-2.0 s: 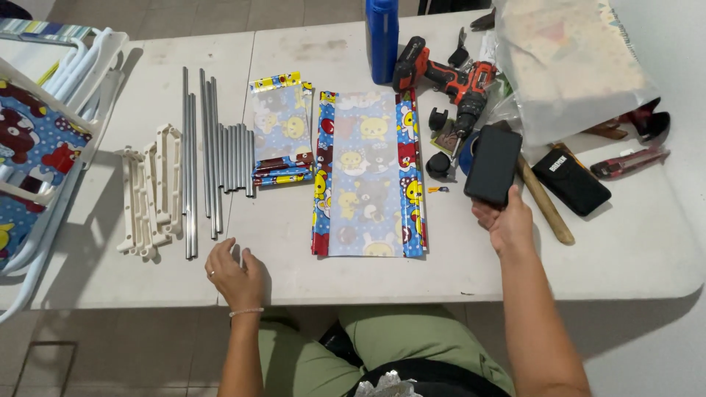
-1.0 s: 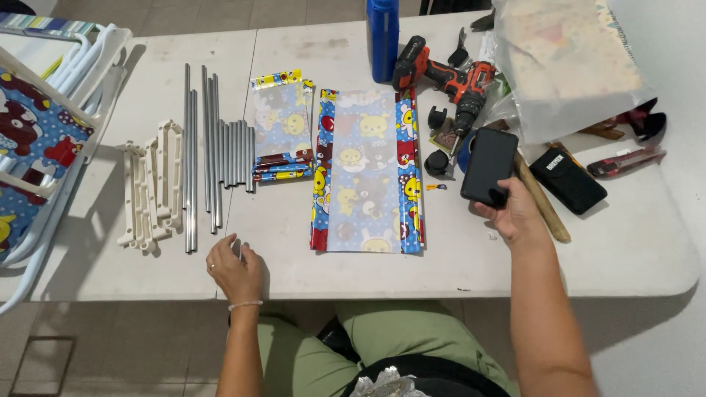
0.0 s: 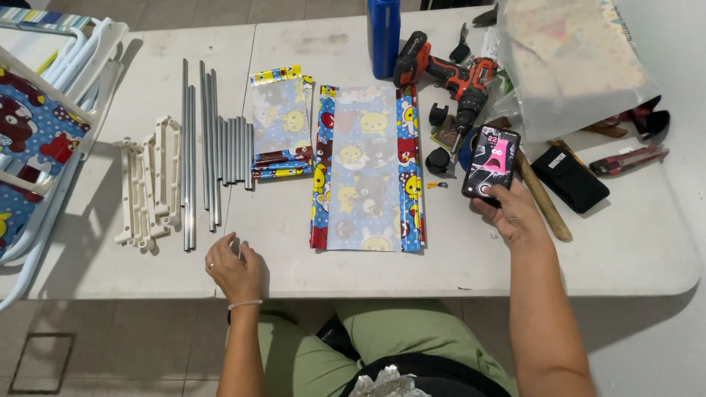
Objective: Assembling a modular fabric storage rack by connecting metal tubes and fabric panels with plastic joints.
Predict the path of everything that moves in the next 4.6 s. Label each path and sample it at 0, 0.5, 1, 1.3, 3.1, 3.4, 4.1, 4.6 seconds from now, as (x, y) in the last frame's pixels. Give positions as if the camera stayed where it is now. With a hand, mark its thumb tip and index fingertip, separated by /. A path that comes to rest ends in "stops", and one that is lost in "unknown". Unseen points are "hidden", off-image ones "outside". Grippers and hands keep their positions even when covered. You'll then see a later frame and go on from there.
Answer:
black smartphone: (491, 164) (491, 164) (491, 165) (491, 165) (485, 143) stops
cartoon fabric storage rack: (39, 132) (39, 132) (39, 132) (39, 132) outside outside outside outside
small cartoon fabric panel: (13, 215) (13, 215) (13, 215) (13, 215) outside outside outside outside
left hand: (242, 248)/(234, 236) (241, 247)/(234, 236) (243, 247)/(234, 236) (243, 247)/(234, 236) outside outside outside outside
right hand: (481, 189)/(493, 171) (483, 189)/(494, 171) (502, 187)/(497, 181) (500, 192)/(500, 179) unknown

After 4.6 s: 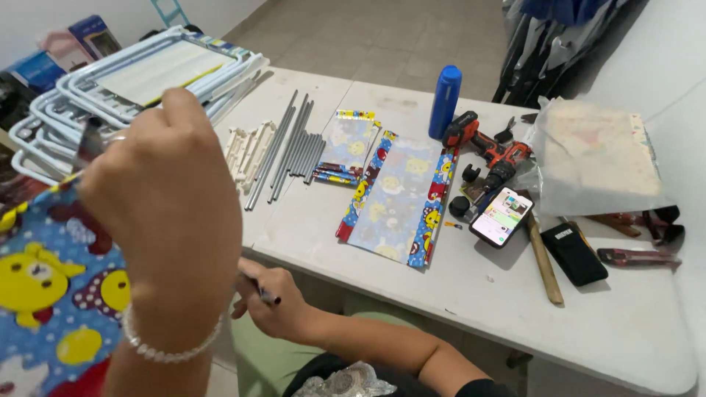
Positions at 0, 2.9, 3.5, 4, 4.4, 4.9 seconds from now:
cartoon fabric storage rack: (66, 298) (82, 367) outside (81, 389) (92, 343) (120, 313)
small cartoon fabric panel: (55, 287) (58, 315) (22, 344) (142, 284) (155, 252) (187, 237)
small cartoon fabric panel: hidden (259, 286) (225, 305) (225, 391) (195, 378) (212, 364)
left hand: (191, 123)/(181, 146) outside outside outside (164, 355)/(100, 370) (190, 331)/(133, 307)
right hand: (240, 280)/(221, 275) (305, 292)/(310, 302) (285, 330)/(288, 358) (290, 284)/(282, 269) (226, 243)/(224, 220) (260, 231)/(257, 220)

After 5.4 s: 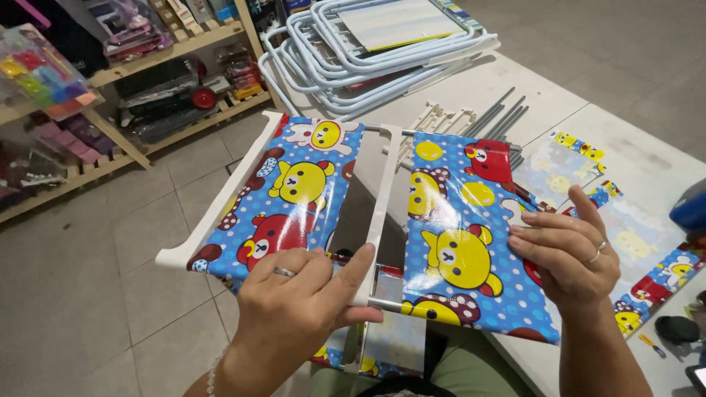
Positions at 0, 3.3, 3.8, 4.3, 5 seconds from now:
cartoon fabric storage rack: (320, 232) hidden (301, 252) (249, 280) (279, 255)
small cartoon fabric panel: (469, 232) (551, 176) stops
small cartoon fabric panel: (395, 340) hidden (419, 312) (375, 324) (427, 241)
right hand: (514, 253)/(517, 246) outside (474, 322)/(471, 312) (390, 320)/(383, 318) (433, 264)/(432, 273)

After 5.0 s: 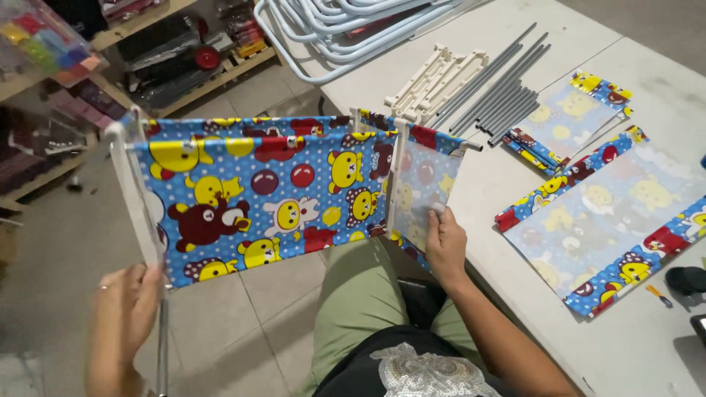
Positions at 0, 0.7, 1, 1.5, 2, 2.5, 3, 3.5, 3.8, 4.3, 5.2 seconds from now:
cartoon fabric storage rack: (276, 204) (302, 229) (297, 230) (294, 228) (290, 227) (285, 233) (284, 225) (285, 227) (279, 237) (275, 228) (294, 209)
small cartoon fabric panel: (428, 190) (416, 212) (416, 218) (433, 236) (431, 238) (431, 236) (439, 244) (453, 263) (540, 293) (648, 117) (576, 119)
short metal tube: hidden hidden hidden hidden hidden hidden hidden (417, 194) (413, 187) (425, 207) (415, 221)
short metal tube: hidden hidden hidden hidden hidden hidden hidden (417, 261) (424, 256) (429, 265) (432, 261)
left hand: (157, 264)/(158, 280) (266, 310)/(255, 326) (359, 243)/(362, 225) (408, 209)/(411, 180) (406, 208)/(408, 177) (397, 199)/(395, 170) (401, 201)/(400, 171) (398, 198)/(398, 169) (386, 189)/(379, 162) (393, 198)/(392, 169) (391, 202)/(388, 175)
right hand: (433, 212)/(433, 222) (442, 247)/(438, 242) (440, 253)/(436, 252) (433, 254)/(454, 262) (448, 260)/(463, 275) (435, 288)/(452, 292) (444, 280)/(467, 290) (462, 289)/(487, 313) (547, 315)/(546, 309) (657, 129)/(650, 140) (614, 104)/(631, 115)

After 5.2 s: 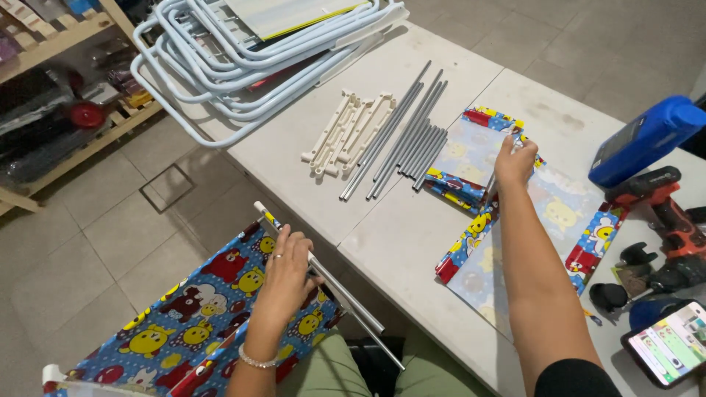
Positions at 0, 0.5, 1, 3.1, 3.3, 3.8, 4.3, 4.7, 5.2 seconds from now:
cartoon fabric storage rack: (204, 325) (179, 385) outside (192, 361) outside outside (72, 383) outside (126, 379)
small cartoon fabric panel: (480, 152) (472, 171) stops
short metal tube: (351, 298) (376, 320) (375, 357) outside (392, 326) (406, 177) hidden hidden hidden
short metal tube: (377, 342) (369, 357) hidden (389, 225) (296, 204) (288, 192) (327, 196) (347, 242) (324, 242)
left hand: (321, 281)/(312, 254) (332, 298)/(327, 269) (319, 312)/(310, 312) outside outside outside outside outside outside
right hand: (508, 136)/(523, 143) (366, 265)/(361, 279) (327, 305)/(324, 318) outside (367, 334)/(366, 330) (406, 185)/(400, 182) (427, 144)/(426, 127) (310, 265)/(299, 232) (247, 254)/(257, 239)

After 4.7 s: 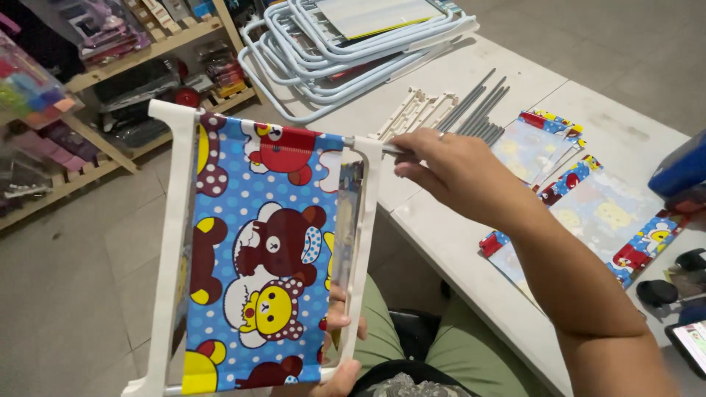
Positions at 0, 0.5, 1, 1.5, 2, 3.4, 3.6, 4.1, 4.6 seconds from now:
cartoon fabric storage rack: (265, 254) (249, 244) (291, 314) (287, 310) (281, 302) (278, 289) (266, 298) (246, 308) (223, 244)
short metal tube: (430, 154) (406, 166) (387, 246) (397, 282) (403, 288) hidden hidden hidden hidden
left hand: (351, 383)/(363, 348) (327, 386)/(327, 344) (335, 284)/(315, 249) (357, 336)/(335, 326) (364, 340)/(344, 333) (366, 360)/(347, 351) (372, 382)/(352, 370) outside (368, 389)/(354, 346)
right hand: (401, 167)/(394, 146) (349, 165)/(355, 158) (334, 265)/(344, 265) (348, 300)/(356, 302) (356, 314)/(388, 292) (370, 185)/(361, 169) (320, 171)/(305, 156) (272, 139)/(265, 131) (302, 101)/(315, 124)

